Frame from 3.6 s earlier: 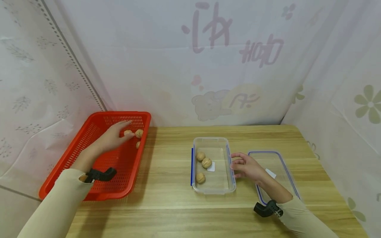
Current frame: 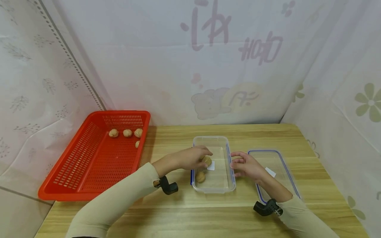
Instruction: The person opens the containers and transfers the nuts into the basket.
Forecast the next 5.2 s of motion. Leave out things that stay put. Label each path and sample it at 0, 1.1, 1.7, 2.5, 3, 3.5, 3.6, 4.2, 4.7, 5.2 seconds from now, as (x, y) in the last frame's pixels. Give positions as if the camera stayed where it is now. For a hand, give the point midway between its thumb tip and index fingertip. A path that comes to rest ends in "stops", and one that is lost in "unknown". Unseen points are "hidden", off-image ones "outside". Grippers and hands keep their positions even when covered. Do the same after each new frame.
light brown walnut: (207, 161) (209, 163) (212, 165) (212, 160) (210, 152) (205, 143) (203, 142) (182, 130) (162, 128) (141, 129)
left hand: (205, 161) (207, 162) (211, 167) (211, 162) (210, 155) (204, 145) (202, 143) (180, 132) (159, 129) (138, 130)

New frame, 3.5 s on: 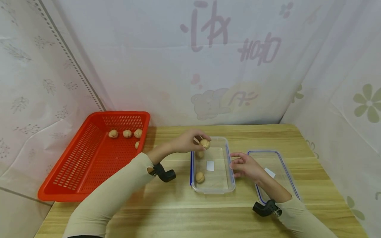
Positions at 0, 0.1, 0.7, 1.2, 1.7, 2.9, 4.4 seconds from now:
light brown walnut: (205, 143) (203, 142) (182, 131) (162, 129) (141, 130) (126, 137) (125, 144)
left hand: (203, 146) (201, 144) (180, 132) (159, 130) (137, 130) (122, 138) (121, 142)

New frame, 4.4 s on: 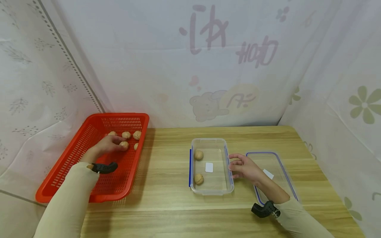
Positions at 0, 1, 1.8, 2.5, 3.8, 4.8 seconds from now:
left hand: (120, 144) (111, 134) (131, 132) (153, 136) (196, 157) (201, 167)

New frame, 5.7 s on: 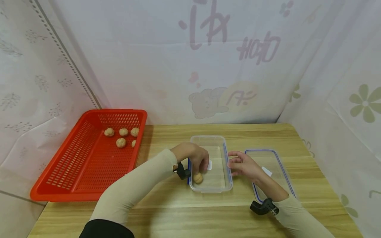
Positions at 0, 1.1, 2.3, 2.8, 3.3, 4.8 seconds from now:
light brown walnut: (198, 177) (199, 176) (204, 169) (205, 162) (205, 158) (162, 137)
left hand: (194, 175) (193, 178) (200, 170) (201, 166) (202, 162) (158, 142)

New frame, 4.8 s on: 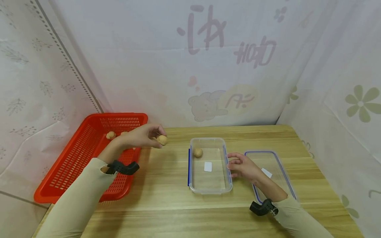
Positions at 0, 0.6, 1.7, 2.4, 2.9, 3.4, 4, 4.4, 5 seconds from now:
light brown walnut: (162, 139) (139, 135) (110, 136) (108, 142) (108, 146) (108, 146) (108, 145) (107, 146) (105, 147)
left hand: (158, 144) (137, 139) (108, 137) (103, 143) (102, 146) (102, 146) (102, 146) (102, 144) (101, 133)

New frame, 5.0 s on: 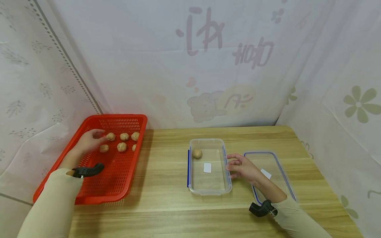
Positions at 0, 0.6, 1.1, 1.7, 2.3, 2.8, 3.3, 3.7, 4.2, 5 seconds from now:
left hand: (100, 135) (113, 126) (129, 125) (162, 137) (194, 150) (206, 155) (203, 156) (200, 154) (204, 159) (200, 153)

